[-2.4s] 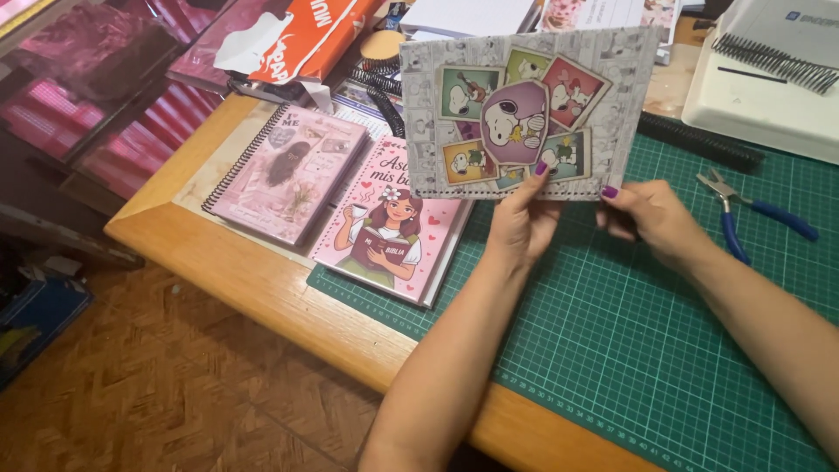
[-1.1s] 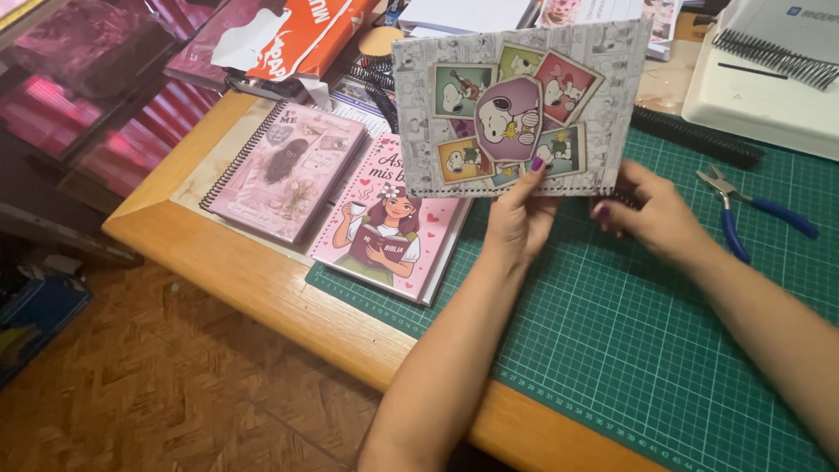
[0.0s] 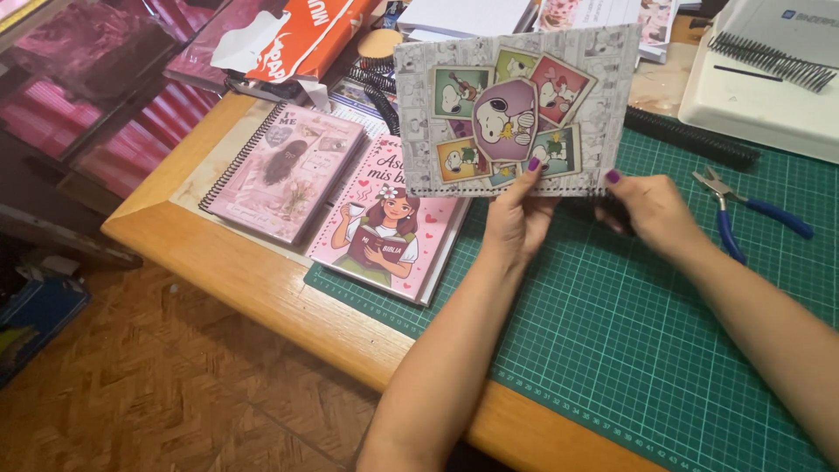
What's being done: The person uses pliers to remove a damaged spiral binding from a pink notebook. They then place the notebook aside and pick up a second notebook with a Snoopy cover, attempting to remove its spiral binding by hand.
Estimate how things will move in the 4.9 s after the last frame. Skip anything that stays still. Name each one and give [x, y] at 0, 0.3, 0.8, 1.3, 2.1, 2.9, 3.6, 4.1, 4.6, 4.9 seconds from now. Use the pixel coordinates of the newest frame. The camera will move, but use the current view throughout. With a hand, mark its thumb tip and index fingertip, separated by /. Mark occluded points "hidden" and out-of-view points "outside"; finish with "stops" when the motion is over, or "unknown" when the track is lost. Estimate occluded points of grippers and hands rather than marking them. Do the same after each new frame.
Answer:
Snoopy cover notebook: [514, 115] [511, 115] [510, 117] [532, 114] [618, 145] [666, 106] [673, 106] [684, 103] [676, 103] [671, 110]
black spiral binding coil: [611, 212] [608, 216] [602, 223] [607, 235] [607, 235] [557, 230] [548, 217] [562, 223] [556, 224] [547, 217]
left hand: [538, 170]/[540, 165] [538, 170]/[541, 166] [538, 170]/[543, 162] [546, 174]/[533, 148] [566, 177]/[574, 173] [568, 188]/[554, 180] [564, 179]/[542, 169] [562, 176]/[563, 178] [549, 175]/[569, 183] [566, 183]/[548, 177]
right hand: [607, 171]/[600, 221] [588, 205]/[583, 174] [584, 202]/[582, 179] [621, 173]/[600, 193] [641, 180]/[637, 150] [678, 147]/[701, 115] [690, 140]/[724, 116] [698, 141]/[733, 118] [689, 144]/[716, 120] [687, 143]/[725, 123]

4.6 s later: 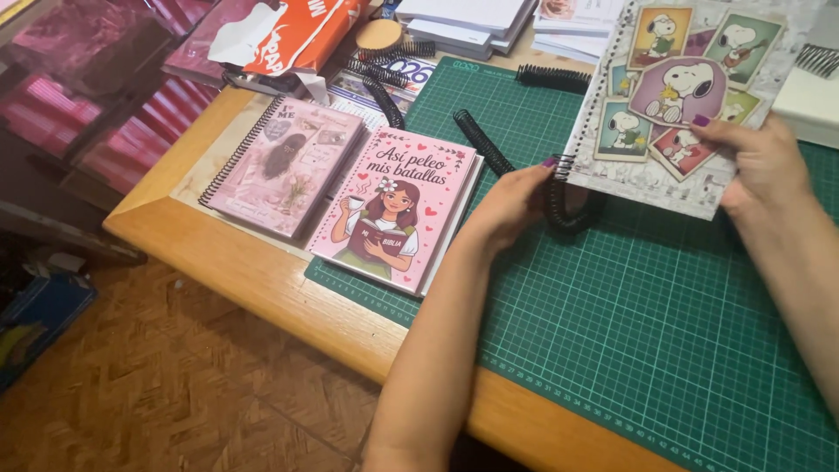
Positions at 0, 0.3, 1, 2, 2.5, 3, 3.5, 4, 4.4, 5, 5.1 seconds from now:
Snoopy cover notebook: [682, 89] [676, 96] [689, 87] [675, 97] [671, 98] [669, 102] [674, 98] stops
left hand: [551, 165]/[571, 173] [568, 173]/[550, 167] [562, 165]/[560, 161] [578, 179]/[557, 160] [578, 186]/[561, 161] [573, 183]/[554, 161] [565, 172]/[570, 167] [554, 161]/[565, 170] [565, 169]/[554, 154] [574, 187]/[551, 154] [571, 179]/[574, 178]
right hand: [695, 132]/[723, 106] [692, 130]/[732, 109] [703, 127]/[743, 99] [687, 138]/[708, 103] [688, 133]/[708, 103] [687, 139]/[708, 107] [693, 133]/[723, 105] [687, 136]/[710, 104] [689, 132]/[718, 105] [689, 133]/[722, 105] [694, 133]/[714, 97]

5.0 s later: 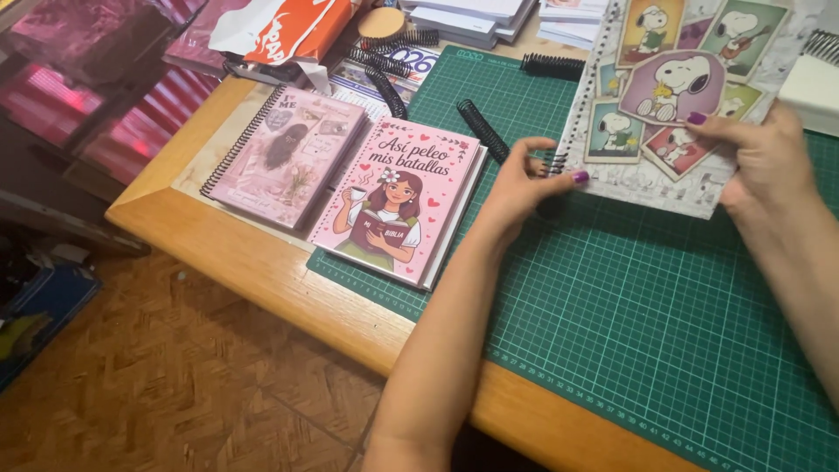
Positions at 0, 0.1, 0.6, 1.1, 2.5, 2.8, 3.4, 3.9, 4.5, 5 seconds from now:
Snoopy cover notebook: [680, 87] [684, 83] [683, 84] [687, 85] [675, 93] [664, 98] [681, 87] [681, 87] [673, 93] [669, 95]
left hand: [579, 179]/[555, 146] [576, 172]/[578, 170] [575, 173]/[550, 140] [559, 162]/[551, 152] [551, 152]/[562, 148] [574, 163]/[549, 147] [570, 181]/[549, 141] [565, 167]/[540, 155] [564, 161]/[541, 152] [545, 149]/[549, 151]
right hand: [697, 125]/[732, 96] [703, 124]/[724, 88] [702, 119]/[736, 90] [705, 120]/[737, 86] [691, 131]/[712, 97] [680, 135]/[697, 103] [694, 130]/[732, 100] [697, 127]/[731, 91] [690, 128]/[718, 96] [686, 130]/[728, 95]

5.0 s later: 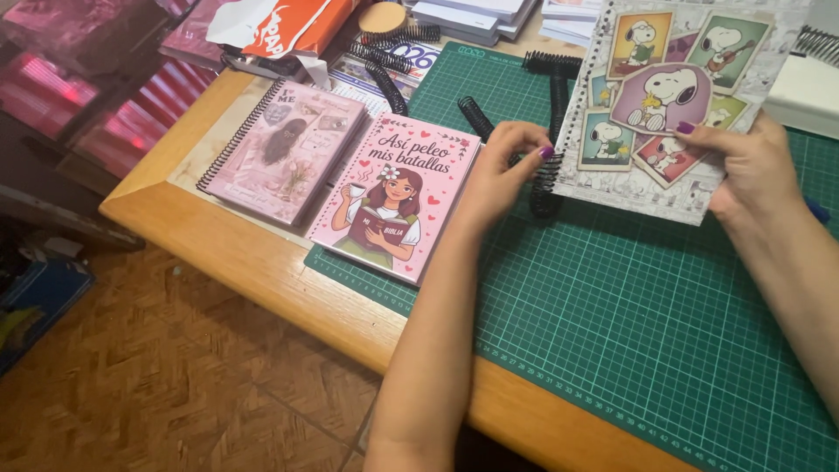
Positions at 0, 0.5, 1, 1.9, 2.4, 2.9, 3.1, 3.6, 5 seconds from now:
left hand: [545, 151]/[549, 153] [538, 149]/[556, 148] [566, 148]/[549, 146] [553, 171]/[549, 174] [549, 170]/[560, 171] [551, 165]/[561, 169] [555, 165]/[551, 162] [552, 163]/[560, 156] [566, 168]/[568, 167]
right hand: [687, 134]/[728, 99] [687, 133]/[711, 104] [676, 140]/[696, 105] [690, 137]/[718, 97] [689, 139]/[712, 96] [687, 137]/[710, 99] [690, 138]/[725, 89] [667, 148]/[682, 113] [670, 147]/[682, 111]

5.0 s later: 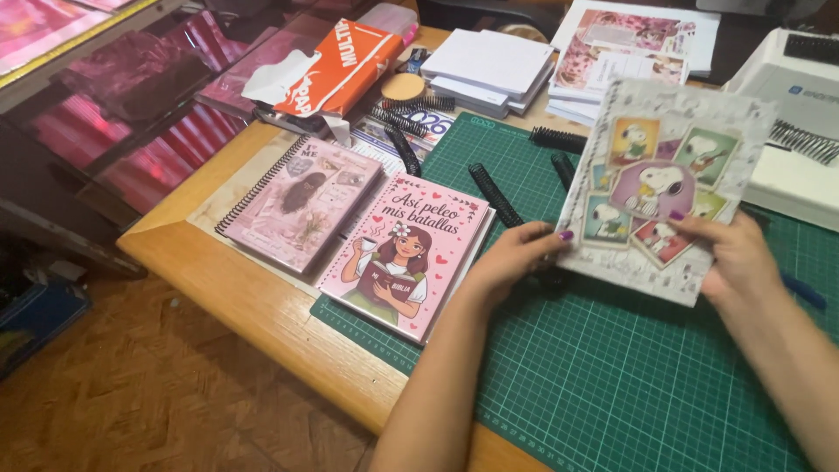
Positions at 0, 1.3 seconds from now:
left hand: [570, 239]/[572, 237] [550, 218]/[558, 236]

